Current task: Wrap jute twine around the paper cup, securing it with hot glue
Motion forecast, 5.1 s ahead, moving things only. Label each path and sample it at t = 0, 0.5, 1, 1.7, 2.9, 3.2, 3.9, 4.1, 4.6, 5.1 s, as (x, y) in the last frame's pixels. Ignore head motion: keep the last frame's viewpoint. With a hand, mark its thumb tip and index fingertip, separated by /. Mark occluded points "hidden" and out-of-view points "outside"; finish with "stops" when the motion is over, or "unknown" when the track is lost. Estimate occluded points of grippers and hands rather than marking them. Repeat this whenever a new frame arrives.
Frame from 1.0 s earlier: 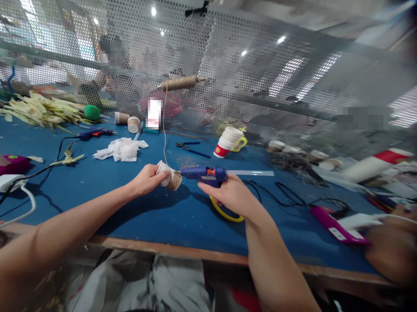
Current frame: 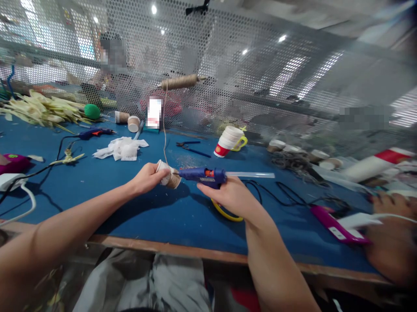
blue hot glue gun: (204, 176) (206, 176) (208, 173) (208, 173) (205, 175) (204, 178) (207, 171) (207, 172) (212, 158) (207, 160)
left hand: (170, 170)/(171, 179) (170, 170)/(171, 179) (170, 172)/(169, 181) (169, 173)/(165, 182) (170, 170)/(172, 177) (169, 169)/(170, 178) (169, 172)/(166, 182) (170, 174)/(167, 182) (171, 174)/(165, 183) (172, 177)/(164, 185)
right hand: (200, 185)/(201, 188) (200, 185)/(205, 192) (202, 183)/(209, 191) (201, 181)/(209, 189) (199, 186)/(208, 193) (198, 187)/(206, 194) (201, 181)/(207, 189) (201, 180)/(207, 188) (205, 166)/(208, 167) (203, 160)/(207, 167)

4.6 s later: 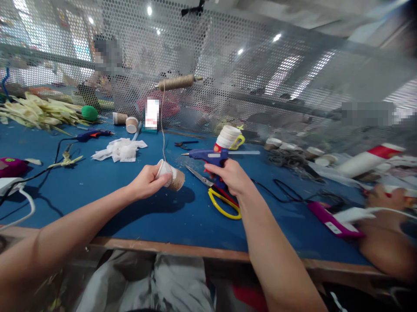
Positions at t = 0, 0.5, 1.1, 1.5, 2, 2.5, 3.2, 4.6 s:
twine-wrapped paper cup: (171, 176) (172, 177) (177, 186) (175, 184) (174, 183) stops
jute twine strand: (164, 139) (164, 139) (166, 142) (168, 149) (173, 146) (174, 146) (171, 144) (170, 142)
left hand: (170, 174)/(164, 183) (171, 177)/(164, 185) (176, 188)/(168, 194) (175, 182)/(168, 192) (175, 177)/(174, 185) (175, 180)/(171, 189) (174, 181)/(168, 192) (177, 190)/(173, 186)
right hand: (204, 165)/(206, 166) (202, 160)/(205, 166) (172, 158)/(164, 174) (183, 160)/(184, 160) (189, 158)/(192, 157) (184, 161)/(187, 160) (179, 165)/(181, 166) (177, 167)/(178, 168)

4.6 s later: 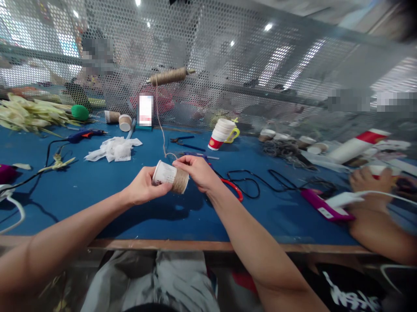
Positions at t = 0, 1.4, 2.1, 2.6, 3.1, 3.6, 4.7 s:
twine-wrapped paper cup: (171, 178) (166, 172) (167, 176) (165, 175) (162, 175) stops
blue hot glue gun: (203, 159) (203, 159) (203, 159) (201, 153) (196, 163) (191, 170) (188, 176)
left hand: (173, 187)/(169, 183) (169, 170)/(171, 170) (168, 168)/(167, 179) (167, 167)/(165, 178) (162, 164)/(162, 175) stops
right hand: (172, 163)/(174, 165) (174, 166)/(171, 161) (197, 148)/(194, 151) (201, 161)/(202, 160) (188, 173)/(192, 176) (187, 180)/(194, 186) (188, 183)/(189, 185)

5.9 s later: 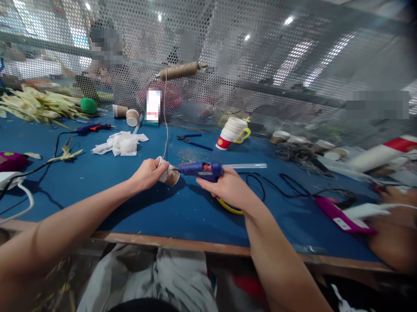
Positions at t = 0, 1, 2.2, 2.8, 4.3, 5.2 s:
blue hot glue gun: (203, 170) (200, 174) (201, 165) (202, 168) (198, 164) (203, 156)
left hand: (169, 163)/(162, 176) (168, 162)/(163, 175) (169, 163)/(159, 176) (168, 162)/(159, 175) (169, 163)/(161, 176) (175, 169)/(167, 184)
right hand: (198, 179)/(206, 186) (197, 182)/(205, 191) (194, 175)/(202, 183) (196, 178)/(204, 186) (192, 174)/(199, 182) (200, 152)/(205, 159)

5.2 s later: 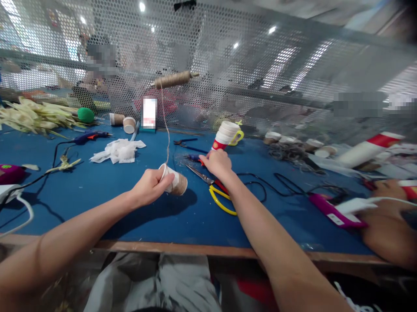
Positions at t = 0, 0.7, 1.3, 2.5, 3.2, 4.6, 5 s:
twine-wrapped paper cup: (173, 180) (176, 186) (178, 188) (179, 188) (176, 177) (169, 180) (168, 179)
blue hot glue gun: (199, 159) (210, 161) (210, 161) (210, 161) (210, 161) (204, 161) (208, 147)
jute twine strand: (169, 138) (179, 138) (180, 139) (173, 138) (164, 137) stops
left hand: (173, 174)/(166, 189) (178, 173)/(176, 186) (179, 179)/(178, 191) (174, 183)/(167, 198) (175, 179)/(174, 189) (174, 171)/(172, 177) (171, 170)/(171, 177)
right hand: (196, 156)/(202, 163) (192, 153)/(191, 158) (186, 158)/(187, 162) (178, 168)/(178, 173) (187, 158)/(179, 167) (206, 169)/(209, 167) (204, 159)/(206, 155)

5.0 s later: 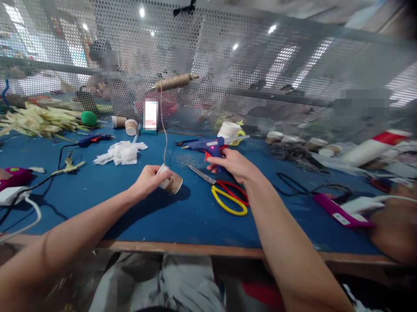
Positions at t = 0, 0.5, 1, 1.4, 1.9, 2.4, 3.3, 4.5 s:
blue hot glue gun: (208, 148) (202, 168) (200, 172) (200, 173) (199, 176) (201, 172) stops
right hand: (205, 160)/(207, 156) (195, 177)/(199, 184) (194, 182)/(201, 190) (194, 183)/(203, 192) (195, 184)/(202, 193) (195, 181)/(203, 190) (196, 182)/(204, 192) (195, 179)/(202, 188)

